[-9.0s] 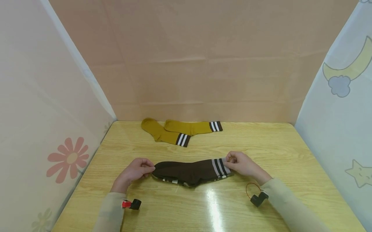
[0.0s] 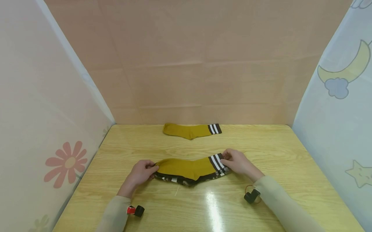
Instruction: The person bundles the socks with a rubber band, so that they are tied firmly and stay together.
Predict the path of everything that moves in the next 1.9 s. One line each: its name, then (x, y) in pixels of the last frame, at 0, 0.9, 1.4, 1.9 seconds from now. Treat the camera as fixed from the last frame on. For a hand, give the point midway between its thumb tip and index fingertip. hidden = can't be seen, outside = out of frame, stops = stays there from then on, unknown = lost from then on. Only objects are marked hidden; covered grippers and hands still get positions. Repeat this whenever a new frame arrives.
left hand: (159, 170) (159, 163) (161, 150) (165, 140)
right hand: (225, 160) (223, 153) (225, 145) (226, 137)

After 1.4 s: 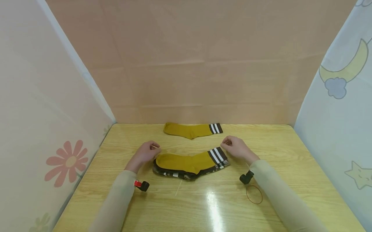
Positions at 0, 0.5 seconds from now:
left hand: (161, 149) (166, 140)
right hand: (226, 145) (226, 137)

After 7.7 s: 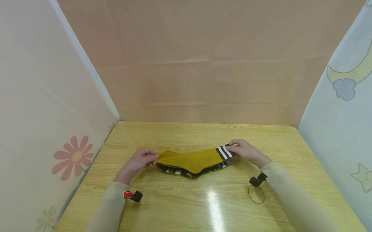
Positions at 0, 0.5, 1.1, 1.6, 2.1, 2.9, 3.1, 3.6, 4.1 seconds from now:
left hand: (160, 158) (161, 157) (160, 159) (161, 160) (165, 150) (220, 152) (219, 150) (223, 157) (223, 157)
right hand: (230, 150) (229, 151) (228, 151) (228, 151) (232, 150) (238, 154) (238, 154) (238, 156) (243, 174)

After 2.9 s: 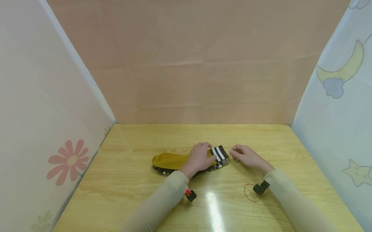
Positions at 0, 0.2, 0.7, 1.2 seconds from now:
right hand: (234, 154) (234, 154) (235, 155) (240, 173)

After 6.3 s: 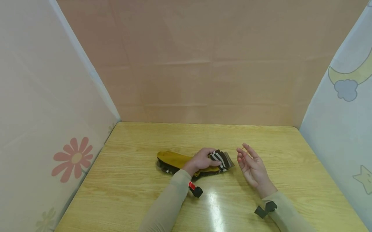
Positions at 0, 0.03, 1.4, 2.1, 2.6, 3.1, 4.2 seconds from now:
stack of socks: (191, 163) (191, 163) (190, 163) (191, 163) (190, 163) (190, 162) (199, 162)
red rubber band: (243, 157) (243, 157) (242, 166) (228, 162) hidden hidden hidden
left hand: (225, 163) (225, 163) (225, 162) (224, 162) (223, 162) (224, 161) (212, 160)
right hand: (248, 150) (248, 151) (242, 161) (225, 161) (217, 161) (213, 164) (224, 159)

